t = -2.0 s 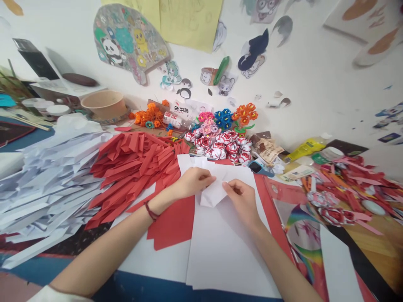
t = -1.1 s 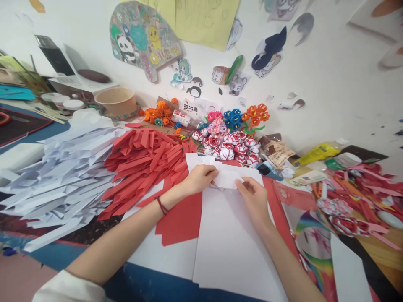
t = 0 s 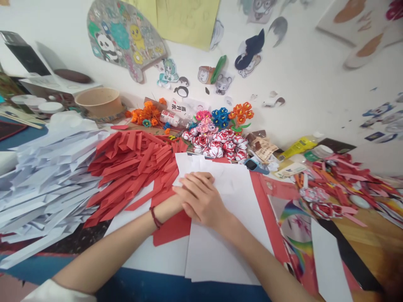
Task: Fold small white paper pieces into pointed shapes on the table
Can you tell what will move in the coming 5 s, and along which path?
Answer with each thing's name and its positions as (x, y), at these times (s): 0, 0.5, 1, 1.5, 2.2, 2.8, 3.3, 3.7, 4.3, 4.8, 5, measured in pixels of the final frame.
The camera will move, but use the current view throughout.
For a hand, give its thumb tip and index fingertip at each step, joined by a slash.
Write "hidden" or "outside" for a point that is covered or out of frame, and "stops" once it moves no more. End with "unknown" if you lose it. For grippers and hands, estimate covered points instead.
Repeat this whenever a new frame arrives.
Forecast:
small white folded paper piece: (222, 179) (210, 175) stops
left hand: (211, 186)/(214, 185) (202, 173)/(202, 176) (200, 176)/(204, 172) (201, 175)/(208, 174) (201, 175)/(206, 176) (202, 175)/(207, 176) (204, 178)/(207, 179) (204, 179)/(206, 180) (205, 181)/(205, 181) stops
right hand: (184, 204)/(174, 189) (218, 176)/(217, 174) (217, 178)/(215, 174) (218, 177)/(215, 172) (219, 177)/(218, 177) (219, 178)/(214, 177) (219, 178)/(213, 179) (218, 179)/(212, 179) (216, 181)/(212, 182) (215, 181)/(213, 185) (215, 181)/(213, 186)

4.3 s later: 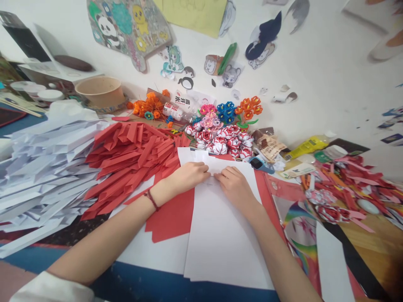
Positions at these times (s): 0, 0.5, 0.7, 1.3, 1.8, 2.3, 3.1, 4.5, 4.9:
small white folded paper piece: (213, 171) (213, 171) (213, 171) (213, 171) (214, 173) (213, 172) (215, 175) (214, 169) (218, 164)
left hand: (207, 177)/(207, 178) (207, 178)/(204, 179) (207, 178)/(205, 179) (204, 177)/(203, 180) (204, 170)/(199, 173) (209, 173)/(208, 172) (211, 173)/(209, 176) (210, 167)/(208, 167) (216, 173)/(207, 178)
right hand: (218, 178)/(214, 179) (218, 178)/(215, 182) (217, 179)/(215, 183) (221, 179)/(214, 180) (224, 177)/(218, 174) (219, 176)/(213, 172) (221, 175)/(223, 181) (222, 172)/(219, 173) (220, 172)/(220, 175)

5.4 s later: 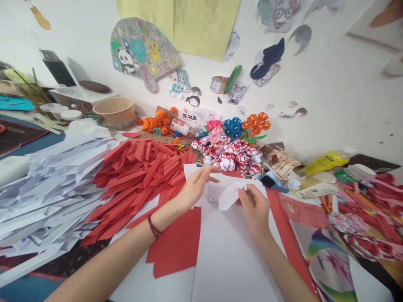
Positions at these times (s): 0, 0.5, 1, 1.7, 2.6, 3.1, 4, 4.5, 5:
small white folded paper piece: (225, 195) (222, 197) (220, 197) (219, 196) (220, 195) (230, 191) (220, 192) (215, 192) (215, 192)
left hand: (210, 168)/(221, 170) (191, 152)/(210, 148) (194, 155)/(210, 152) (199, 159)/(210, 156) (202, 162)/(210, 162) (227, 195)/(222, 196) (214, 187)/(216, 188) (177, 152)/(179, 154) (174, 151)/(175, 154)
right hand: (240, 189)/(239, 193) (234, 193)/(238, 203) (229, 196)/(232, 207) (228, 197)/(231, 207) (229, 196)/(233, 208) (237, 188)/(235, 194) (229, 193)/(228, 191) (227, 195)/(226, 195) (226, 195)/(226, 194)

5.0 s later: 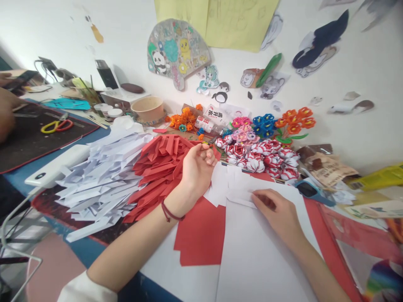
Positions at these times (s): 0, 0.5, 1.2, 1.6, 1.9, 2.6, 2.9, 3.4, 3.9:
small white folded paper piece: (241, 192) (243, 192) (245, 192) (246, 194) (248, 194) stops
left hand: (203, 146)/(206, 149) (238, 186)/(237, 181) (233, 193)/(239, 191) (235, 192)/(242, 194) (236, 191)/(244, 195) (244, 200)/(247, 196) (239, 197)/(239, 200) (240, 201)/(240, 204) (238, 203)/(239, 206)
right hand: (255, 197)/(254, 196) (255, 196)/(253, 196) (255, 198)/(250, 194) (259, 198)/(249, 194) (260, 200)/(249, 198) (256, 201)/(248, 198) (258, 200)/(251, 202) (255, 202)/(250, 201) (254, 202)/(252, 205)

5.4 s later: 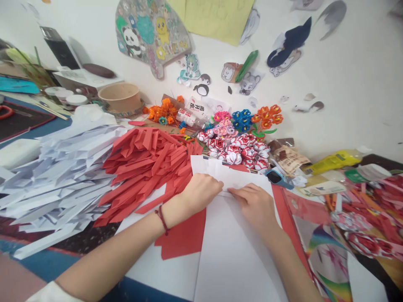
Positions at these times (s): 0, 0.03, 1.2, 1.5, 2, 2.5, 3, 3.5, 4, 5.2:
left hand: (215, 188)/(213, 191) (216, 188)/(215, 191) (220, 192)/(219, 194) (218, 188)/(216, 191) (216, 188)/(214, 191) (216, 186)/(214, 188) (215, 185)/(214, 189) (218, 187)/(216, 191) (220, 192)/(217, 194) (225, 194)/(221, 197)
right hand: (237, 193)/(228, 191) (236, 193)/(228, 190) (236, 193)/(229, 198) (240, 193)/(234, 197) stops

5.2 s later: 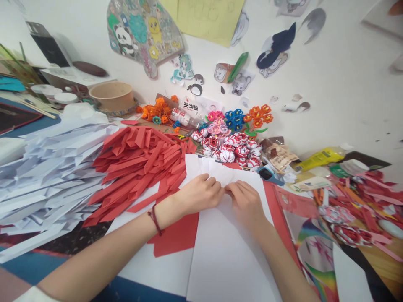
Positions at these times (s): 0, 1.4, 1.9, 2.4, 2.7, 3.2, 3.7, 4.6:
small white folded paper piece: (225, 182) (217, 185) (216, 184) (217, 180) (216, 181) (216, 180) (227, 183) (220, 189)
left hand: (218, 191)/(214, 193) (52, 124)/(53, 117) unknown
right hand: (230, 189)/(226, 195) (227, 189)/(222, 190) (225, 189)/(221, 190) (227, 189)/(223, 194) (227, 188)/(224, 193) (226, 187)/(222, 191) (234, 187)/(229, 179) (224, 198)/(222, 201)

